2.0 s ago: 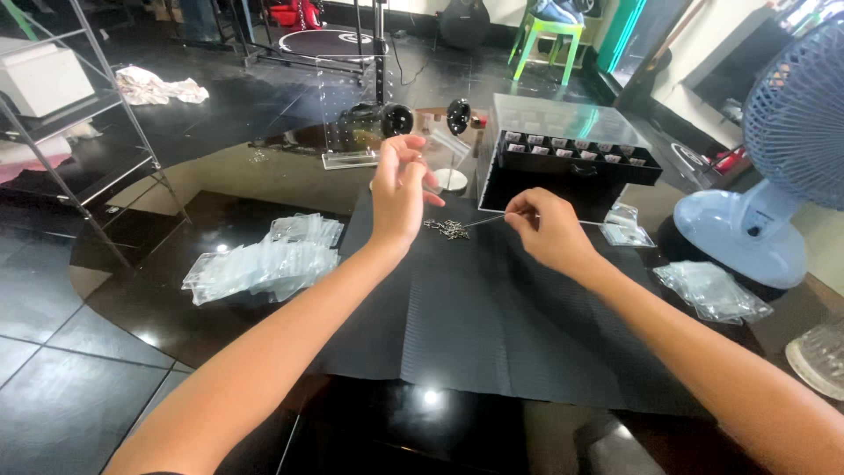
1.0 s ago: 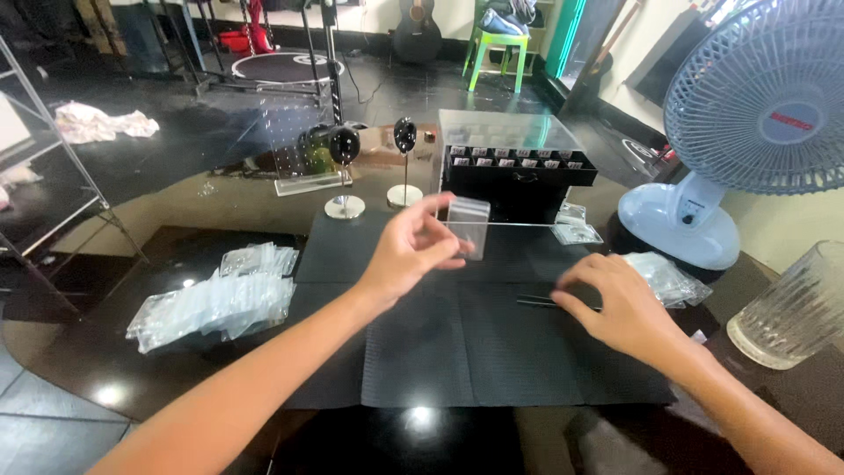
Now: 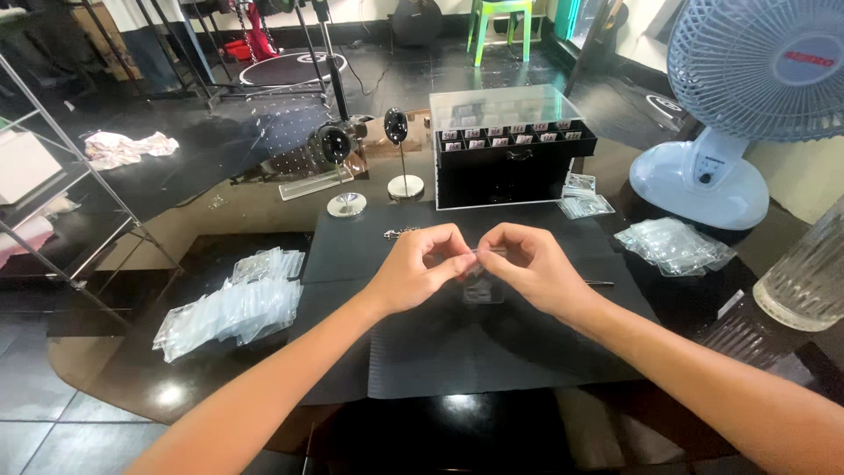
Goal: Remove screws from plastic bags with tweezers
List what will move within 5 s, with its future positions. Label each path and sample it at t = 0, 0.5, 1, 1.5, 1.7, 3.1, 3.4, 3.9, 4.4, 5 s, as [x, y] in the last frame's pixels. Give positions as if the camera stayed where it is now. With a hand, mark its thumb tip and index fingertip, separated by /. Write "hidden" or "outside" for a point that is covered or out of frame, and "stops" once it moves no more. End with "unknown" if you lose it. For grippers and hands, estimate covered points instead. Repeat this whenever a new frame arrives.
small clear zip bag: [483, 278] [477, 279] [476, 268] [477, 263] [477, 264] [476, 276] [482, 279] [432, 232] [255, 270] hidden
left hand: [472, 259]/[470, 265] [471, 255]/[471, 256] [469, 249]/[471, 249] [465, 246]/[467, 243] [465, 244]/[465, 240] [470, 262]/[470, 260] [475, 259]/[477, 259] [426, 205]/[438, 202] [274, 254]/[273, 247] [457, 236]/[451, 239]
right hand: [475, 257]/[474, 260] [480, 256]/[475, 261] [487, 246]/[482, 252] [489, 242]/[486, 248] [492, 243]/[489, 247] [484, 255]/[482, 255] [485, 255]/[479, 258] [493, 253]/[483, 247] [506, 244]/[498, 235] [643, 223]/[628, 216]

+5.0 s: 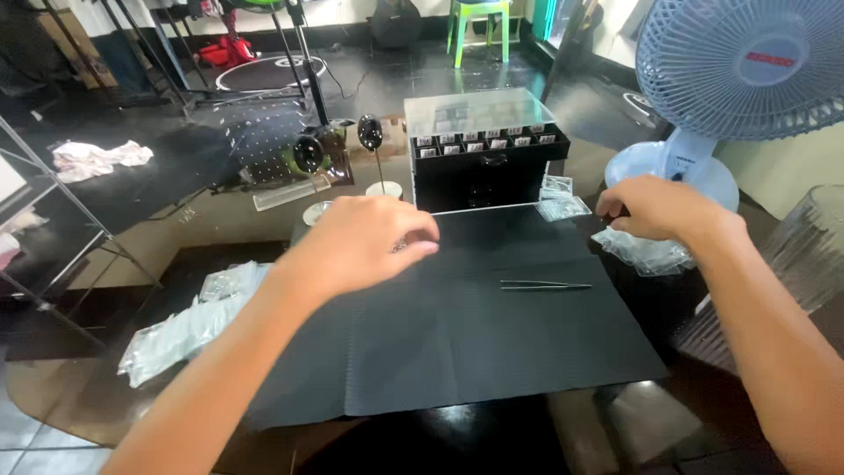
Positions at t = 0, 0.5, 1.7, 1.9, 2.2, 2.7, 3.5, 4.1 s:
small clear zip bag: hidden hidden [445, 293] [448, 292] [449, 294] [442, 267] [457, 268] [467, 255]
left hand: [430, 245]/[424, 249] [412, 250]/[405, 262] [455, 273]/[447, 265] [455, 278]/[444, 270] [457, 278]/[441, 268] [474, 298]/[456, 240] [465, 289]/[476, 249] [460, 268]/[468, 238]
right hand: [617, 224]/[602, 217] [646, 225]/[638, 223] [462, 269]/[458, 270] [457, 275]/[456, 280] [456, 277]/[458, 286] [464, 266]/[461, 264] [461, 275]/[468, 277] [474, 260]/[483, 267]

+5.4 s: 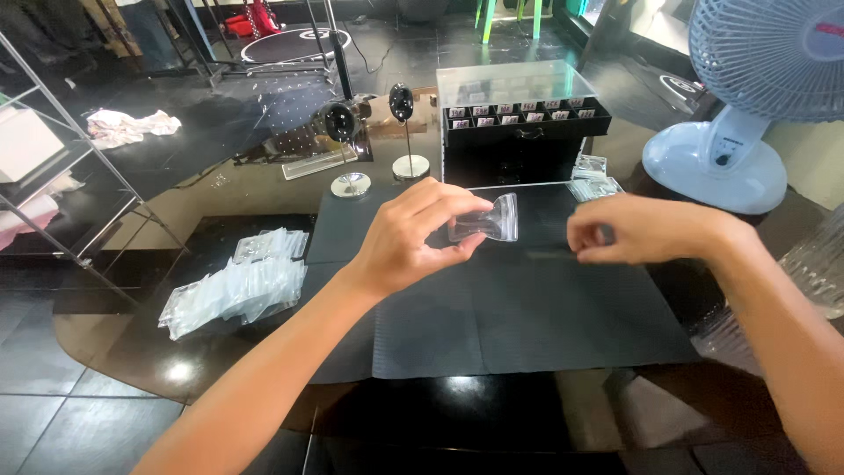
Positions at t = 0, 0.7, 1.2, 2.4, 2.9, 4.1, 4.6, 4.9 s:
metal tweezers: hidden [538, 205] [534, 203] [539, 184] [441, 208] hidden hidden hidden
small clear zip bag: [485, 219] [481, 216] [482, 211] [423, 173] [378, 146] [464, 223] [495, 240] [494, 248]
left hand: [482, 231]/[486, 210] [475, 230]/[482, 206] [476, 228]/[483, 194] [429, 192]/[426, 159] [387, 160]/[379, 135] [483, 248]/[468, 206] [480, 222]/[479, 222] [478, 231]/[481, 228]
right hand: [581, 259]/[583, 261] [555, 206]/[548, 202] [541, 207]/[535, 196] [552, 186]/[551, 182] [465, 210]/[462, 204] [480, 204]/[479, 198] [487, 221]/[484, 220] [483, 230]/[480, 229]

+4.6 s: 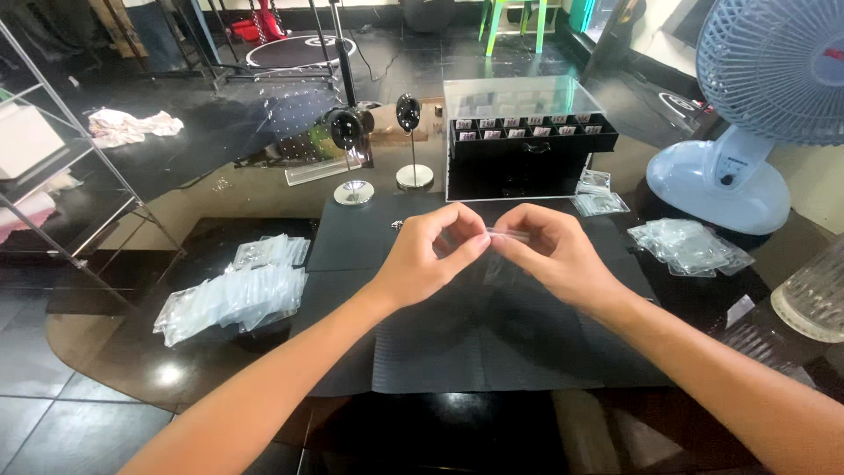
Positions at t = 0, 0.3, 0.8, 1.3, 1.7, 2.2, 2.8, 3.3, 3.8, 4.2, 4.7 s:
small clear zip bag: [501, 257] [501, 265] [493, 259] [492, 263] [485, 260] [484, 266] [485, 263] [479, 234] [257, 240] hidden hidden
left hand: [487, 239]/[486, 239] [485, 248]/[487, 245] [481, 248]/[479, 241] [482, 245]/[481, 244] [485, 245]/[486, 241] [485, 249]/[484, 248] [487, 248]/[487, 240] [474, 218]/[475, 218] [275, 230]/[287, 215] [280, 222]/[281, 221] [498, 235]/[483, 242]
right hand: [494, 238]/[491, 236] [489, 247]/[486, 246] [494, 244]/[493, 242] [490, 248]/[490, 246] [493, 246]/[492, 245] [495, 247]/[493, 250] [499, 244]/[496, 245] [500, 241]/[493, 235] [505, 248]/[495, 242] [546, 221]/[541, 217] [653, 243]/[642, 230]

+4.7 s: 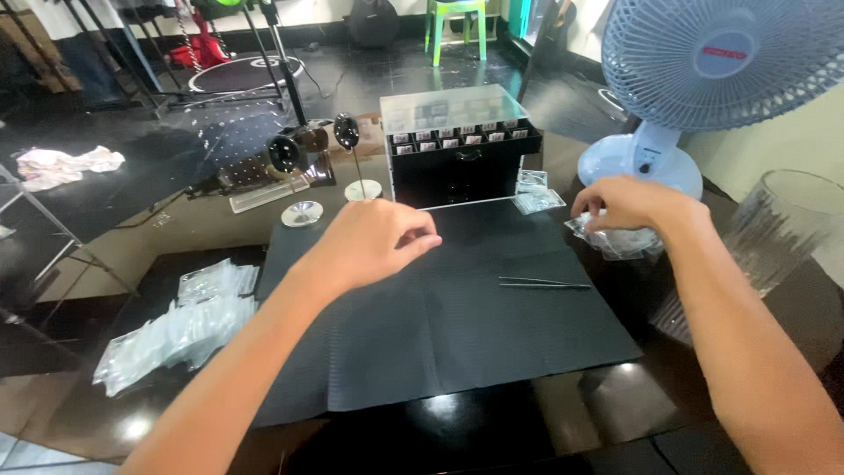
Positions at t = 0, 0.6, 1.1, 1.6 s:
left hand: [435, 239]/[423, 248] [418, 263]/[407, 274] stops
right hand: [587, 230]/[577, 219] [612, 212]/[601, 211] [610, 220]/[606, 213] [614, 219]/[611, 219]

